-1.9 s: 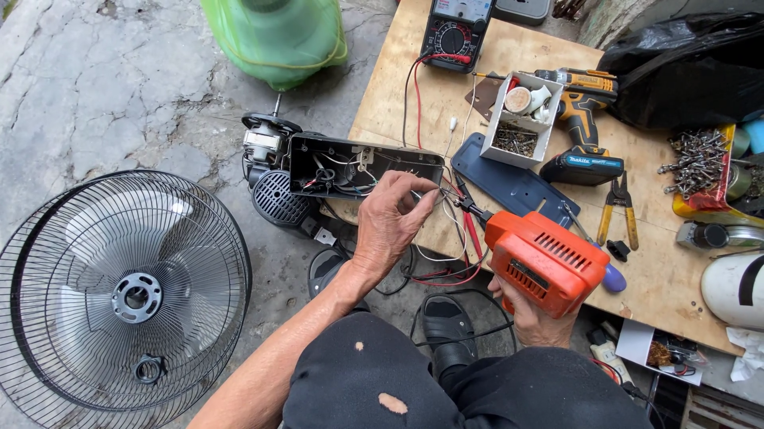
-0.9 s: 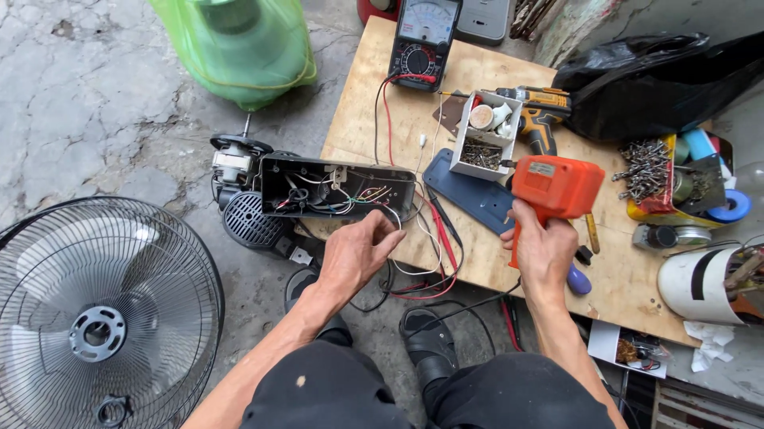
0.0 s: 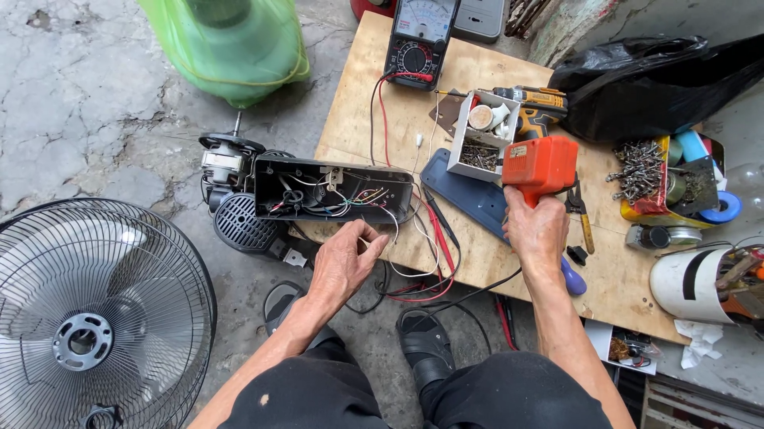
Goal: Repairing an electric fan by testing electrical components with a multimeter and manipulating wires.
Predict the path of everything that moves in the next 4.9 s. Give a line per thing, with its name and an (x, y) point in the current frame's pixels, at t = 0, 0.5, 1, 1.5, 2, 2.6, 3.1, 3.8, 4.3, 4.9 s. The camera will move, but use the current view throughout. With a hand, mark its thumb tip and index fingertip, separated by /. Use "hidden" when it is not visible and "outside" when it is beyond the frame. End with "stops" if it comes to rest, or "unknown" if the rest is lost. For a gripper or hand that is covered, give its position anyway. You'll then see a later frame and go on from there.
orange soldering gun: (538, 170) (545, 173) (694, 106) (497, 243) (471, 240) (464, 233) (462, 231) stops
left hand: (385, 240)/(375, 245) (359, 195)/(356, 192) (382, 185)/(378, 201) (376, 217)/(371, 207) (380, 208)/(372, 205) (374, 203)/(370, 203) (381, 201)/(375, 202) stops
right hand: (510, 194)/(507, 215) (515, 193)/(510, 213) (625, 134)/(630, 106) (460, 251)/(453, 260) (434, 252)/(434, 258) (429, 244)/(427, 247) (426, 240)/(425, 250) stops

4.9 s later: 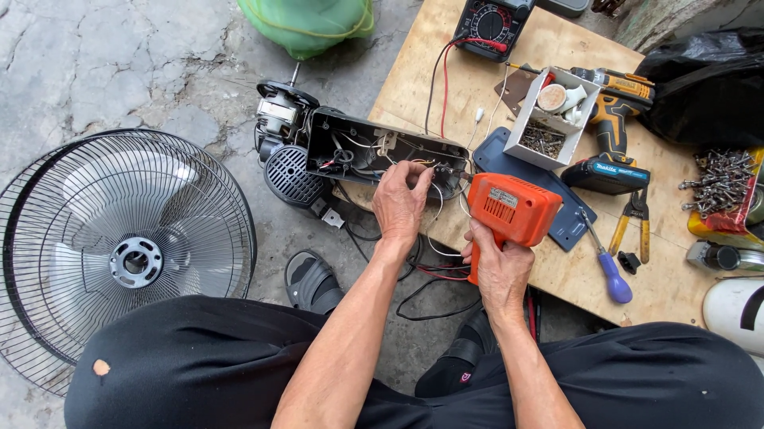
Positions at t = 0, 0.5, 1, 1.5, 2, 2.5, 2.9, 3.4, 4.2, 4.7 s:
orange soldering gun: (510, 212) (509, 212) (509, 211) (509, 211) (511, 211) (512, 212) (526, 214) (527, 213) (535, 215) (536, 215)
right hand: (472, 218)/(468, 230) (471, 218)/(467, 232) (471, 217)/(467, 230) (470, 217)/(465, 232) (472, 216)/(466, 230) (473, 216)/(468, 226) (485, 217)/(483, 226) (486, 215)/(481, 225) (492, 218)/(489, 225) (494, 220)/(494, 226)

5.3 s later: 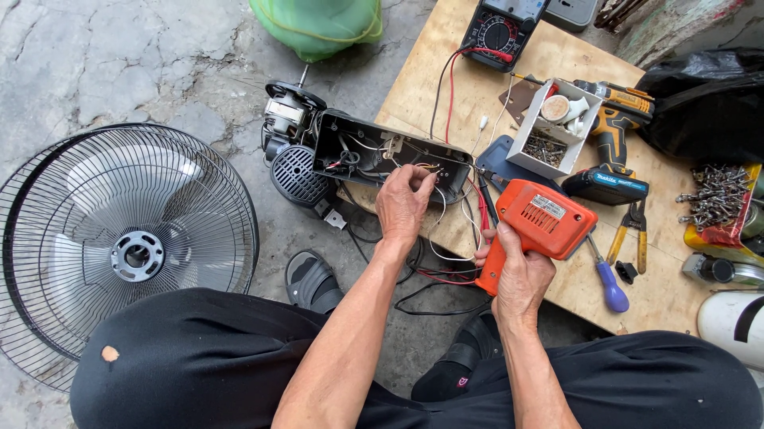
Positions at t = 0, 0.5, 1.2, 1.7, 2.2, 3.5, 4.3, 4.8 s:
orange soldering gun: (542, 222) (543, 222) (542, 222) (551, 224) (669, 251) (646, 241) stops
red multimeter probe: (482, 211) (482, 211) (482, 211) (482, 211) (482, 211) (482, 211) (485, 234) (446, 233)
black multimeter probe: (489, 203) (489, 203) (489, 203) (489, 203) (489, 203) (489, 203) (491, 229) (461, 255)
left hand: (434, 178)/(428, 178) (434, 177)/(428, 178) (434, 177)/(428, 179) (436, 177)/(430, 177) (437, 175)/(429, 175) (431, 190)/(427, 181) (484, 227)/(491, 222) (454, 239)/(466, 244)
right hand: (499, 224)/(498, 230) (500, 225)/(499, 231) (499, 226)/(498, 232) (518, 222)/(501, 234) (678, 235)/(641, 231) (508, 266)/(513, 272) (482, 261)/(489, 261) (458, 303)/(463, 299)

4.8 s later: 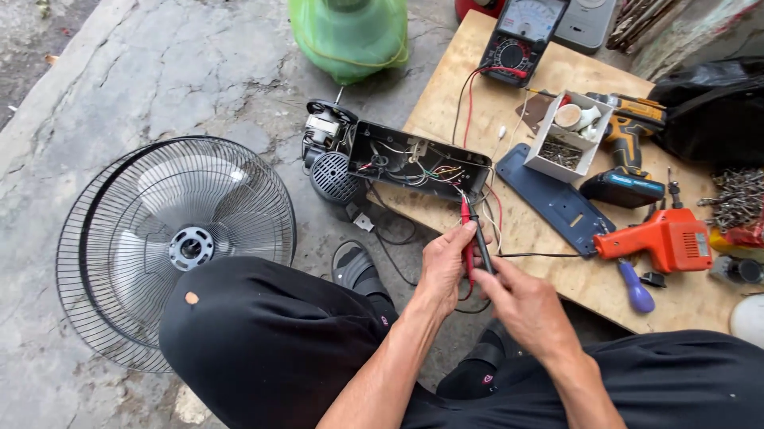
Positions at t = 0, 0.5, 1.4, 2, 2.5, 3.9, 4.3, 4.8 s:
red multimeter probe: (467, 226) (450, 216) (431, 182) (419, 170) (422, 174) stops
black multimeter probe: (480, 241) (462, 229) (561, 212) (516, 195) (513, 195) (507, 194) stops
left hand: (474, 224)/(485, 229) (457, 217)/(462, 218) (445, 203)/(442, 163) (428, 157)/(431, 155) (440, 161)/(436, 159) (444, 158)/(444, 156) stops
right hand: (477, 281)/(482, 280) (472, 237)/(449, 213) (531, 185)/(534, 186) (487, 175)/(493, 171) (484, 175)/(488, 171) (479, 175)/(484, 172) stops

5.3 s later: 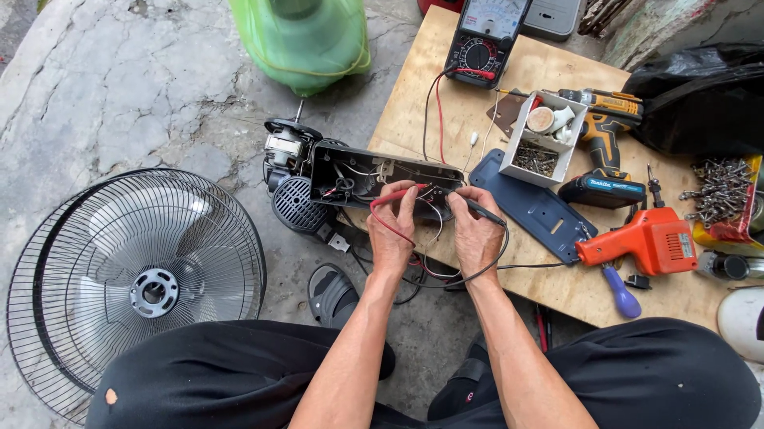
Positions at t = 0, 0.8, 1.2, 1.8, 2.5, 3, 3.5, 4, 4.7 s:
red multimeter probe: (400, 194) (410, 216) (396, 210) (398, 209) (399, 207) (400, 207) (401, 205) (399, 207) (385, 217)
black multimeter probe: (482, 211) (484, 188) (487, 192) (488, 193) (487, 194) (483, 195) (481, 194) (481, 195) (503, 226)
left hand: (415, 186)/(414, 182) (424, 205)/(424, 197) (410, 199)/(410, 192) (411, 197)/(411, 190) (413, 196)/(412, 189) (413, 196)/(413, 188) (414, 196)/(414, 189) (414, 196)/(414, 190) (397, 208)/(392, 200)
right hand: (452, 195)/(458, 191) (447, 178)/(449, 177) (453, 184)/(452, 181) (453, 184)/(452, 182) (453, 186)/(452, 185) (452, 185)/(452, 184) (452, 184)/(453, 184) (451, 186)/(454, 185) (473, 215)/(477, 206)

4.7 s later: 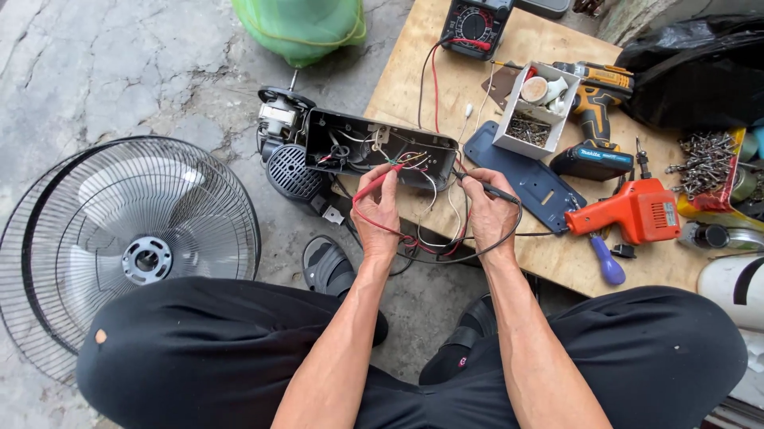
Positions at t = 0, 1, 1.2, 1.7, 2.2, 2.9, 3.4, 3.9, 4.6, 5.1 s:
red multimeter probe: (378, 181) (366, 190) (367, 189) (377, 181) (388, 174) (389, 170) (388, 171) (381, 168) (474, 202) (514, 237)
black multimeter probe: (494, 191) (476, 189) (475, 188) (471, 186) (473, 185) (472, 186) (473, 185) (483, 186) (493, 215) hidden
left hand: (391, 172)/(386, 165) (381, 177)/(376, 171) (383, 177)/(379, 171) (393, 171)/(388, 163) (402, 162)/(399, 154) (404, 160)/(403, 153) (404, 161)/(403, 153) (400, 162)/(398, 151) (472, 231)/(487, 213) (419, 219)/(409, 210)
right hand: (465, 180)/(470, 172) (442, 176)/(446, 169) (441, 177)/(445, 169) (440, 175)/(444, 168) (443, 173)/(446, 170) (447, 175)/(448, 170) (442, 173)/(444, 169) (451, 172)/(454, 165) (525, 205)/(499, 185) (515, 203)/(522, 181)

